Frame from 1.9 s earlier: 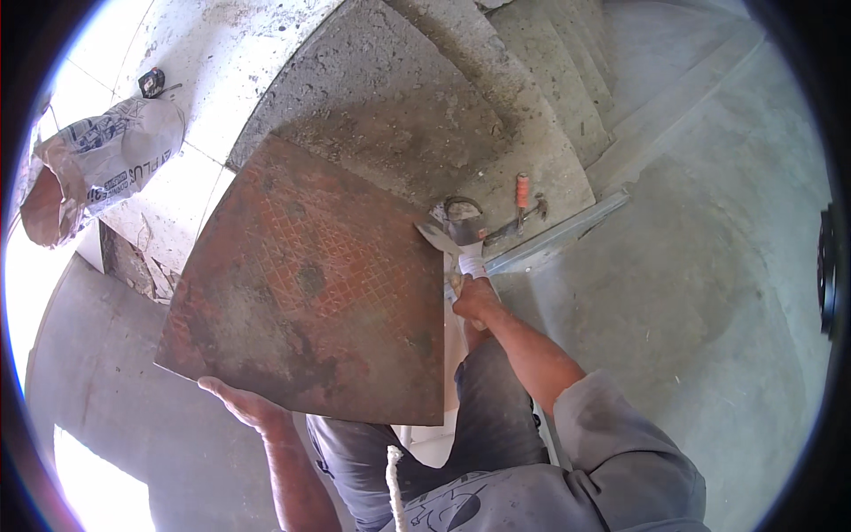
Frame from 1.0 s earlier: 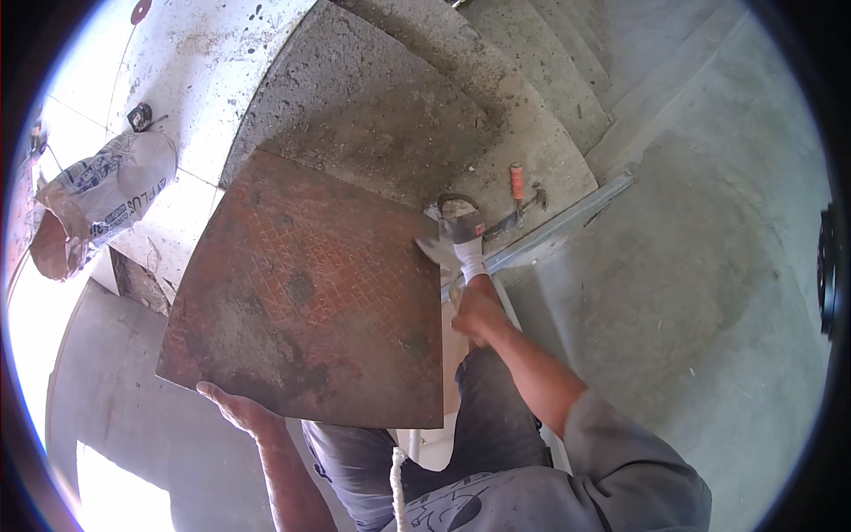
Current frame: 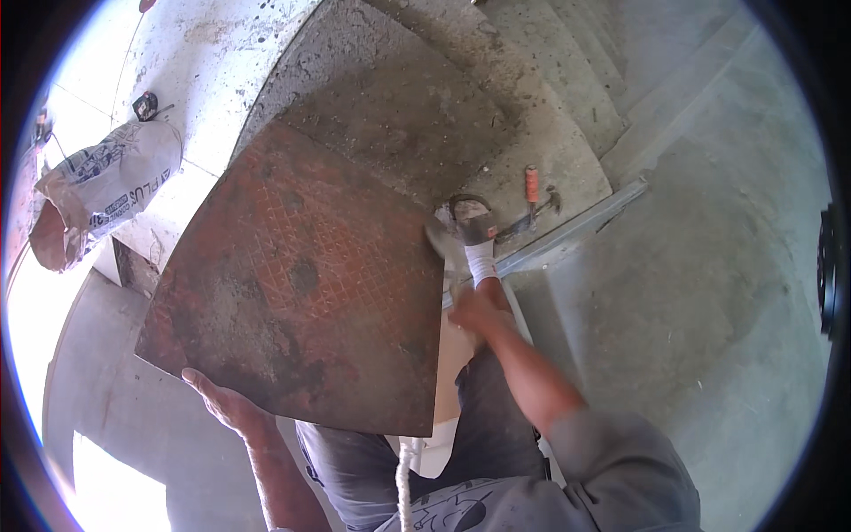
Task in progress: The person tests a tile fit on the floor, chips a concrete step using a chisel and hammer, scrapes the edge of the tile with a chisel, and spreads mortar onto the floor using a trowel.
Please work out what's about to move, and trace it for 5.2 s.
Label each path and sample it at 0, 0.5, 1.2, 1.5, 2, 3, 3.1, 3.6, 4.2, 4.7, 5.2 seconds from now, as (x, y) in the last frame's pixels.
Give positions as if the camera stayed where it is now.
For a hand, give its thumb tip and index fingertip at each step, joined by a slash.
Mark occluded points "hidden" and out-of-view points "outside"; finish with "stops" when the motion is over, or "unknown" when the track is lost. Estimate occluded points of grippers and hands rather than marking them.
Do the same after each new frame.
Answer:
large square ceramic tile: (303, 279) (298, 281) (296, 279) (295, 281) (301, 282) (302, 313) (301, 315) (282, 311) (277, 317) (272, 315) (261, 313)
steel trowel with wooden handle: (452, 259) (458, 254) (466, 287) (465, 263) (462, 244) (464, 354) (477, 398) (436, 422) (386, 374) (377, 347) (372, 391)
left hand: (185, 374)/(197, 351) (184, 373)/(196, 346) (183, 368)/(193, 348) (184, 366)/(196, 346) (187, 366)/(196, 351) (185, 362)/(222, 338) (188, 358)/(232, 341) (190, 365)/(211, 335) (193, 359)/(217, 330) (196, 359)/(219, 325) (203, 361)/(219, 325)
right hand: (454, 320)/(462, 306) (469, 320)/(475, 308) (468, 325)/(474, 323) (465, 329)/(470, 321) (458, 299)/(462, 295) (490, 442)/(492, 421) (498, 457)/(501, 432) (472, 471)/(473, 441) (444, 467)/(443, 429) (423, 431)/(430, 398) (426, 470)/(427, 437)

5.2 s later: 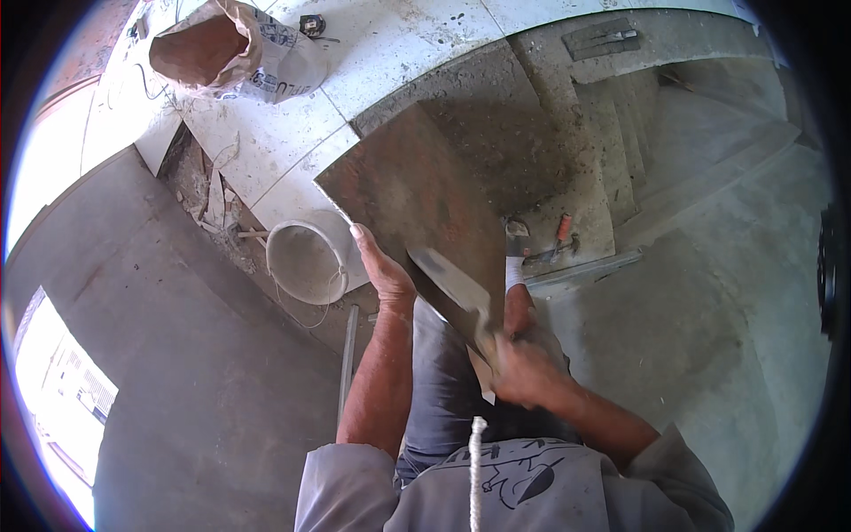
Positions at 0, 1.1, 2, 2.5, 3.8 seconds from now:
large square ceramic tile: (423, 215) (416, 217) (397, 207) (421, 227) (473, 213)
steel trowel with wooden handle: (476, 302) (478, 305) (467, 195) (576, 269) (480, 241)
left hand: (354, 230)/(352, 218) (355, 235)/(387, 208) (369, 227)/(384, 242) (406, 249)/(405, 250) (523, 284)/(487, 254)
right hand: (500, 374)/(505, 346) (515, 395)/(521, 364) (462, 236)/(471, 236) (575, 319)/(581, 314) (549, 281)/(539, 258)

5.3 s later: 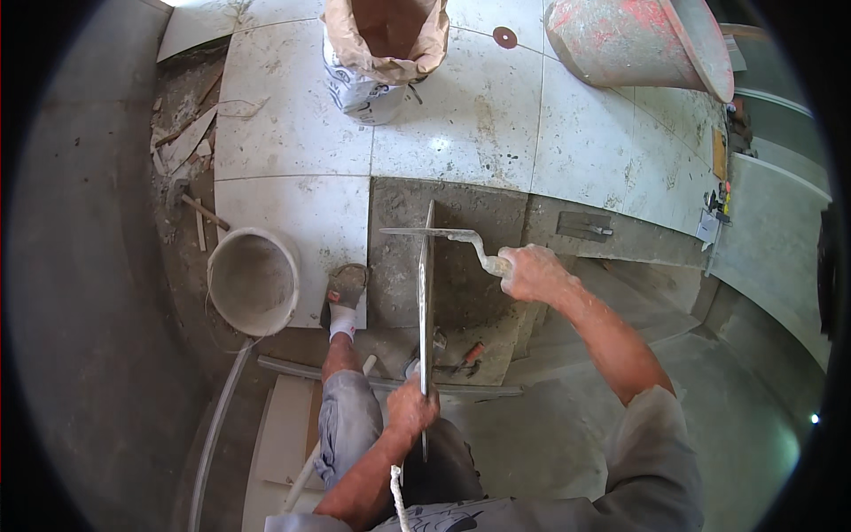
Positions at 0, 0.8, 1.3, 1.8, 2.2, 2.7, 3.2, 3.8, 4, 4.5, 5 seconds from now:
large square ceramic tile: (425, 313) (436, 320) (452, 348) (445, 381) (401, 358) (308, 281) (282, 251) (291, 246) (315, 249) (307, 259) (309, 245)
steel trowel with wooden handle: (463, 237) (488, 380) (547, 431) (548, 430) (554, 422) (518, 432) (519, 420) (555, 366) (586, 387) (591, 400) (578, 231)
left hand: (432, 387)/(427, 375) (447, 380)/(431, 381) (456, 371)/(437, 369) (447, 393)/(427, 389) (401, 378)/(377, 371) (312, 297)/(293, 300) (281, 281)/(263, 276) (273, 345)/(266, 351) (305, 341)/(295, 347) (292, 339)/(281, 344) (280, 338)/(264, 352)
right hand: (510, 277)/(507, 265) (491, 404)/(495, 405) (532, 464)/(534, 461) (538, 463)/(541, 459) (538, 459)/(543, 456) (505, 475)/(511, 471) (503, 470)/(512, 465) (548, 418)/(558, 408) (579, 429)/(584, 424) (585, 433)/(593, 428) (584, 272)/(592, 264)

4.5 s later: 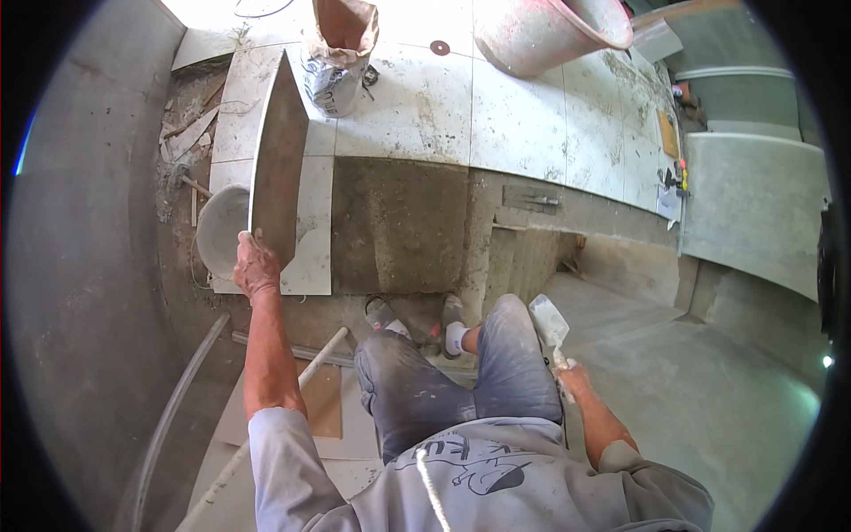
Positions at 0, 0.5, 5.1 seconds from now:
steel trowel with wooden handle: (555, 335) (507, 178) (377, 203)
right hand: (556, 371)/(566, 368) (519, 211)/(528, 207) (396, 213)/(400, 208)

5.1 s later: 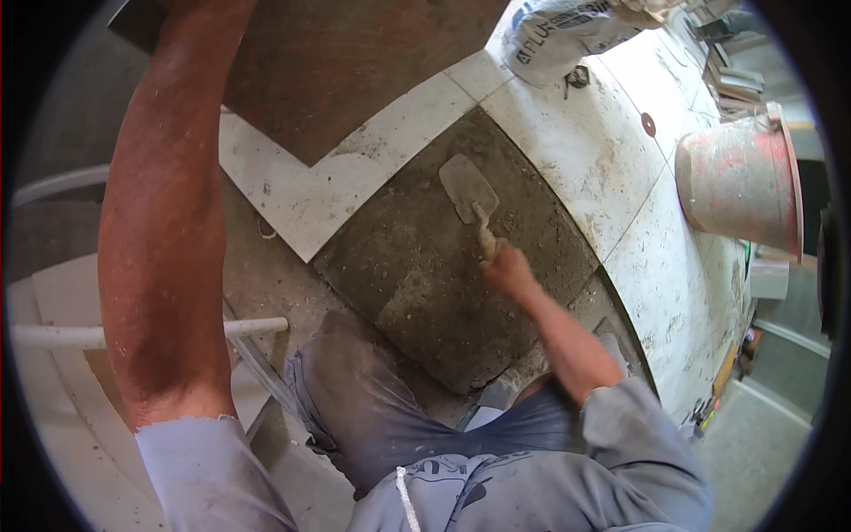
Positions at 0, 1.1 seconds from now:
steel trowel with wooden handle: (476, 206) (367, 302)
right hand: (490, 241)/(498, 240) (405, 333)/(412, 324)

